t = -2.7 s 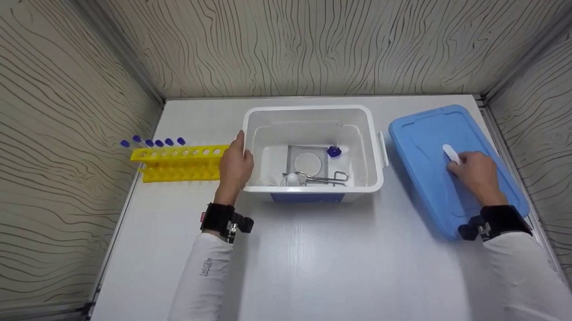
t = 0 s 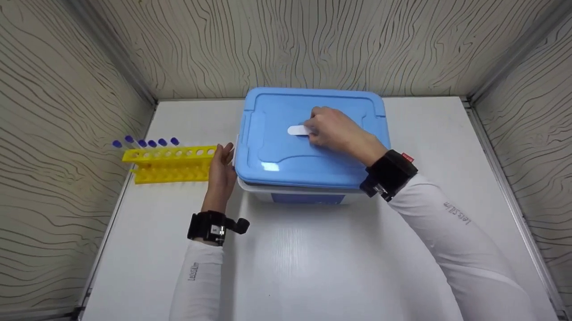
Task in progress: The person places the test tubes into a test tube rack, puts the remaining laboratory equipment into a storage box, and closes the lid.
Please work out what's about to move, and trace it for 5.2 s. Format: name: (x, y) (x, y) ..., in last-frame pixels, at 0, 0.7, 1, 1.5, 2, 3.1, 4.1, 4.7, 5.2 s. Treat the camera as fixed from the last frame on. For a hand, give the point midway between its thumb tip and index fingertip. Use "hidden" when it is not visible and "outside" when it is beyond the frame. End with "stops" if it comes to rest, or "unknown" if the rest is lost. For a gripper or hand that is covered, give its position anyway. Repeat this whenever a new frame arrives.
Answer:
blue plastic lid with white handle: (312, 137) (308, 147) (309, 148) (309, 148) (309, 148) (309, 148) (309, 148) (313, 150) (315, 150)
left hand: (233, 152) (233, 150) (231, 146) (229, 144) (235, 149) (242, 150) (245, 149) (255, 151) (258, 153)
right hand: (319, 146) (310, 154) (318, 144) (382, 123) (400, 139) (393, 146) (390, 143) (382, 150) (384, 149)

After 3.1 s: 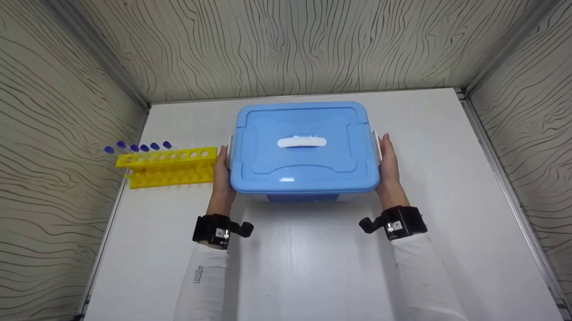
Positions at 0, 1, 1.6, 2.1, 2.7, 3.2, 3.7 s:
left hand: (236, 150) (238, 150) (248, 152) (251, 153) (242, 150) (234, 165) (237, 177)
right hand: (387, 141) (383, 138) (376, 146) (378, 144) (389, 143) (398, 160) (397, 175)

